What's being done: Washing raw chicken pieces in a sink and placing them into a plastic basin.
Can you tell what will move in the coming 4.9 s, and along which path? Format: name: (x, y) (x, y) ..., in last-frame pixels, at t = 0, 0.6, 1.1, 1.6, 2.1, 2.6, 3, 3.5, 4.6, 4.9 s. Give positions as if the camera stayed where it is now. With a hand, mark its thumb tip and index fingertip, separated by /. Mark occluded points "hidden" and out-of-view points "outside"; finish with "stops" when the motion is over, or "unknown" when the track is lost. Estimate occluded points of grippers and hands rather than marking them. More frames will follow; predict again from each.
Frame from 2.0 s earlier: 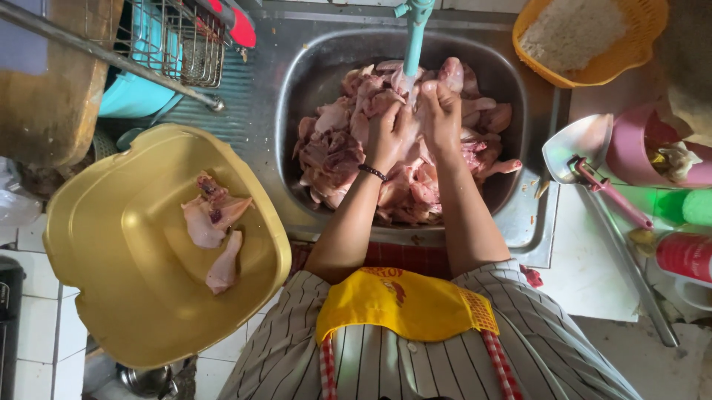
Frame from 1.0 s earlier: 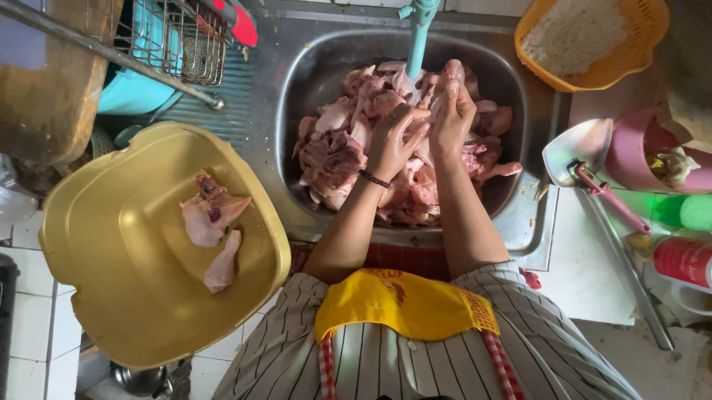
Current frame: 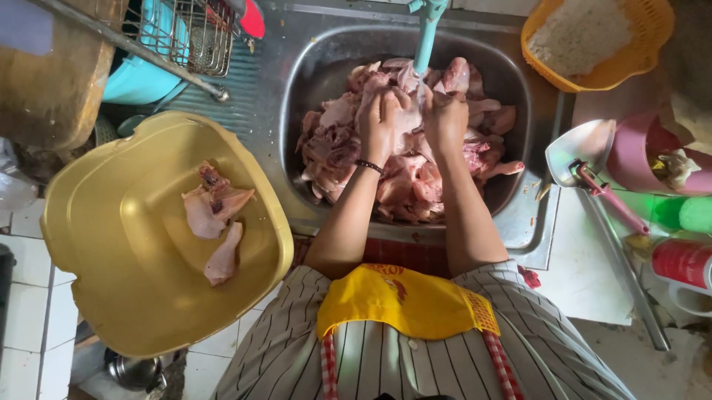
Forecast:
raw chicken wing: (409, 113) (424, 114) (391, 101) (399, 107) (393, 131) (382, 131) (376, 136) (183, 182) (215, 180) (215, 180)
left hand: (392, 98)/(392, 93) (414, 111)/(419, 106) (377, 81)/(377, 84) (416, 114)/(401, 106) (382, 100)/(405, 114) (377, 96)/(406, 114) (377, 103)/(394, 95) (161, 208)/(164, 182) (423, 108)/(410, 88) (409, 114)/(399, 82)
right hand: (420, 92)/(426, 110) (456, 82)/(442, 78) (425, 86)/(419, 85) (436, 81)/(424, 81) (376, 116)/(395, 68) (392, 94)/(389, 97) (385, 123)/(399, 75) (403, 110)/(411, 106) (428, 55)/(420, 73) (405, 93)/(415, 82)

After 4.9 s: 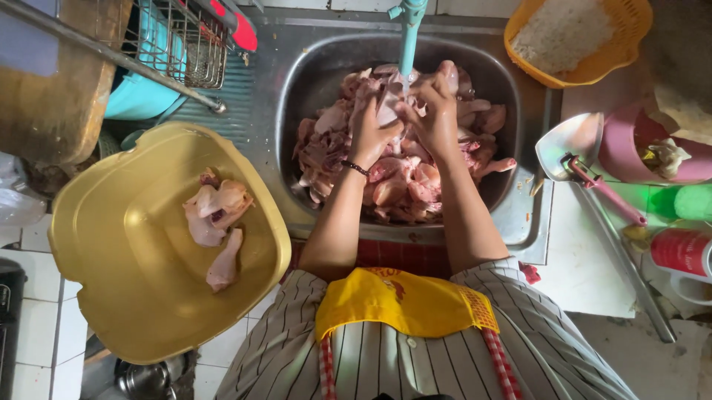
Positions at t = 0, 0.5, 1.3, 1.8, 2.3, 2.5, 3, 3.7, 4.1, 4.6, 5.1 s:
raw chicken thigh: (392, 109) (396, 108) (409, 122) (409, 122) (394, 131) (394, 129) (389, 128) (394, 119) (405, 117) (387, 112) (392, 115)
left hand: (401, 127)/(389, 96) (408, 129)/(396, 103) (410, 110)/(403, 100) (391, 104)/(394, 98) (384, 105)/(384, 107) (380, 106)/(383, 94) (374, 108)/(376, 95) (371, 97)/(370, 83) (396, 103)/(401, 99) (374, 101)/(374, 90) (378, 101)/(379, 92)
right hand: (393, 107)/(402, 97) (400, 101)/(410, 95) (423, 79)/(415, 102) (427, 87)/(424, 92) (382, 138)/(392, 111) (403, 104)/(406, 104) (382, 124)/(382, 114) (382, 108)/(391, 108) (421, 87)/(419, 103) (383, 106)/(394, 96) (396, 106)/(408, 108)

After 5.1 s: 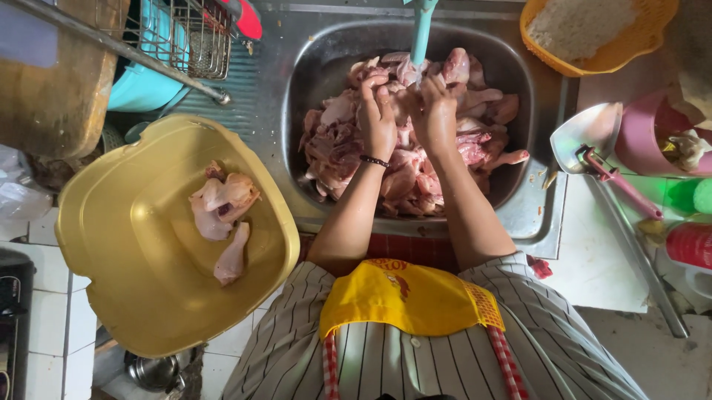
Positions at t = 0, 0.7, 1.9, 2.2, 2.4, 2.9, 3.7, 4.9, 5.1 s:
raw chicken thigh: (398, 104) (396, 106) (408, 117) (402, 119) (401, 118) (399, 116) (397, 116) (401, 118) (405, 115)
left hand: (384, 89)/(385, 80) (389, 92)/(387, 80) (405, 99)/(411, 115) (387, 100)/(396, 96) (396, 97)/(380, 73) (384, 94)/(391, 87) (382, 96)/(390, 88) (389, 95)/(399, 91) (393, 96)/(401, 94)
right hand: (403, 95)/(416, 97) (394, 101)/(402, 98) (417, 91)/(414, 96) (424, 84)/(425, 91) (406, 101)/(408, 100) (409, 97)/(414, 100) (401, 101)/(405, 96) (390, 102)/(402, 107) (420, 88)/(413, 106)

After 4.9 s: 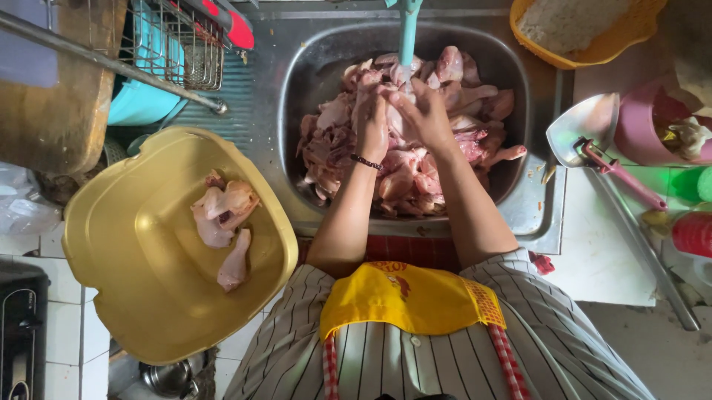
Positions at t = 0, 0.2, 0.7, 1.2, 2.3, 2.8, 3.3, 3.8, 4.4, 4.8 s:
raw chicken thigh: (396, 114) (400, 111) (399, 112) (397, 107) (396, 114) (402, 107) (406, 106) (393, 109) (359, 82) (353, 76)
left hand: (383, 92)/(393, 88) (387, 94)/(396, 90) (387, 95)/(398, 105) (381, 95)/(384, 83) (384, 102)/(393, 98) (379, 93)/(389, 85) (405, 102)/(406, 94) (371, 92)/(383, 89) (371, 96)/(347, 73) (362, 89)/(346, 66)
right hand: (383, 99)/(395, 103) (412, 84)/(407, 102) (389, 105)/(403, 104) (409, 93)/(416, 86) (394, 95)/(397, 96) (420, 76)/(410, 86) (421, 85)/(420, 85) (405, 78)/(404, 93) (375, 108)/(376, 89) (369, 100)/(371, 97)

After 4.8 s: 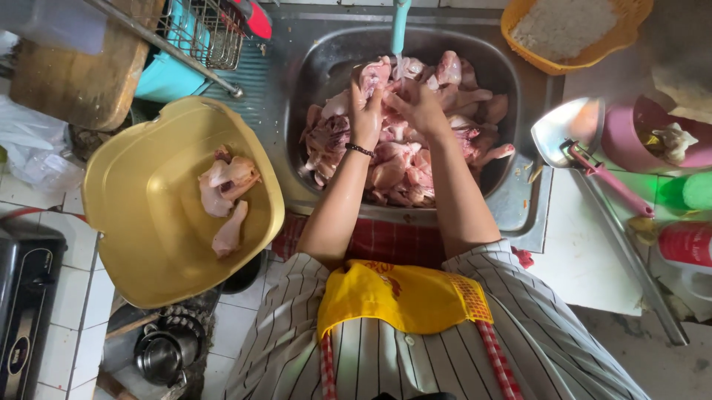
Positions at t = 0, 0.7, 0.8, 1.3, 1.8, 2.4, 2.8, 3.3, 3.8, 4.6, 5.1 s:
raw chicken thigh: (375, 80) (198, 129) (184, 138) (239, 181) stops
raw chicken drumstick: hidden hidden hidden (384, 86) (416, 112) (388, 111) (411, 120) (425, 98) (423, 95) (403, 104) (406, 115)
left hand: (381, 88)/(367, 65) (219, 140)/(169, 110) (206, 133)/(149, 125) (371, 79)/(360, 71) (413, 95)/(424, 114) (379, 85)/(386, 86) (394, 95)/(403, 99) (417, 119)/(411, 94) (409, 116)/(415, 105) (390, 91)/(398, 111) (402, 99)/(406, 127)
right hand: (386, 98)/(388, 96) (428, 127)/(417, 126) (420, 125)/(420, 120) (401, 79)/(400, 75) (422, 68)/(406, 83) (389, 108)/(375, 87) (415, 79)/(402, 90) (440, 78)/(434, 78) (449, 68)/(432, 58) (418, 76)/(419, 86) (408, 82)/(403, 94)

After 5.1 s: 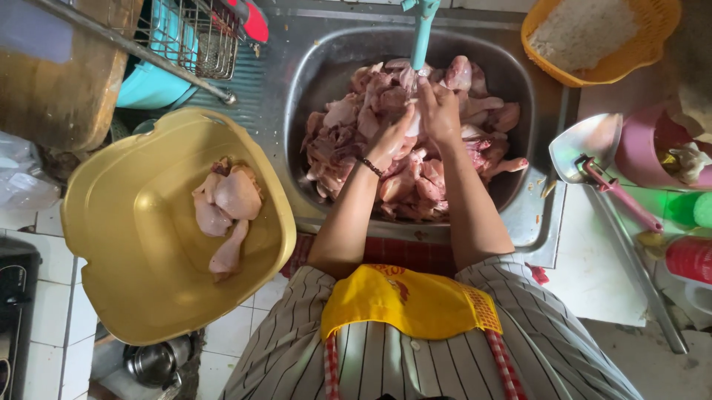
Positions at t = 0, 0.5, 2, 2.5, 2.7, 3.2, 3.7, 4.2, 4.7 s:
raw chicken drumstick: (414, 118) (417, 117) (399, 122) (397, 121) (398, 121) (401, 127) (400, 121) (406, 110) (431, 88)
left hand: (411, 102)/(414, 132) (405, 90)/(407, 133) (388, 87)/(384, 78) (383, 85)/(380, 75) (384, 83)/(381, 74) (389, 95)/(390, 84) (388, 91)/(393, 84) (404, 94)/(393, 91) (414, 92)/(424, 100)
right hand: (416, 82)/(409, 94) (424, 87)/(415, 99) (402, 102)/(410, 98) (403, 104)/(411, 101) (404, 103)/(411, 101) (408, 103)/(416, 100) (408, 96)/(412, 97) (416, 102)/(413, 105) (416, 89)/(426, 95)

